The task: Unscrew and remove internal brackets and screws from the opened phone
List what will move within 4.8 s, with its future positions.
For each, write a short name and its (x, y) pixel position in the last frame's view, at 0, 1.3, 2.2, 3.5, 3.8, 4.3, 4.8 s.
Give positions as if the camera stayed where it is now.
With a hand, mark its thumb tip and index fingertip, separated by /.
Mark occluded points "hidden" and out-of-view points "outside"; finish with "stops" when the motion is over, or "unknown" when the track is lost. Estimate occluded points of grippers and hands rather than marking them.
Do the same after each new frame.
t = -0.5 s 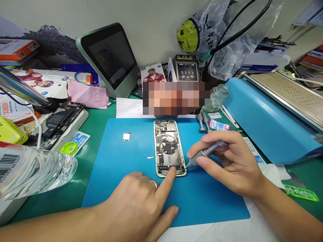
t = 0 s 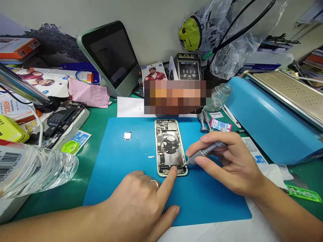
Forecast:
gray precision screwdriver: (204, 152) (204, 151) (192, 165) (194, 159) (205, 140) stops
right hand: (198, 156)/(201, 142) (200, 153)/(205, 139) (183, 166)/(177, 163) (188, 155)/(184, 158) (197, 138)/(194, 140) (196, 138)/(192, 139) (194, 137)/(193, 140)

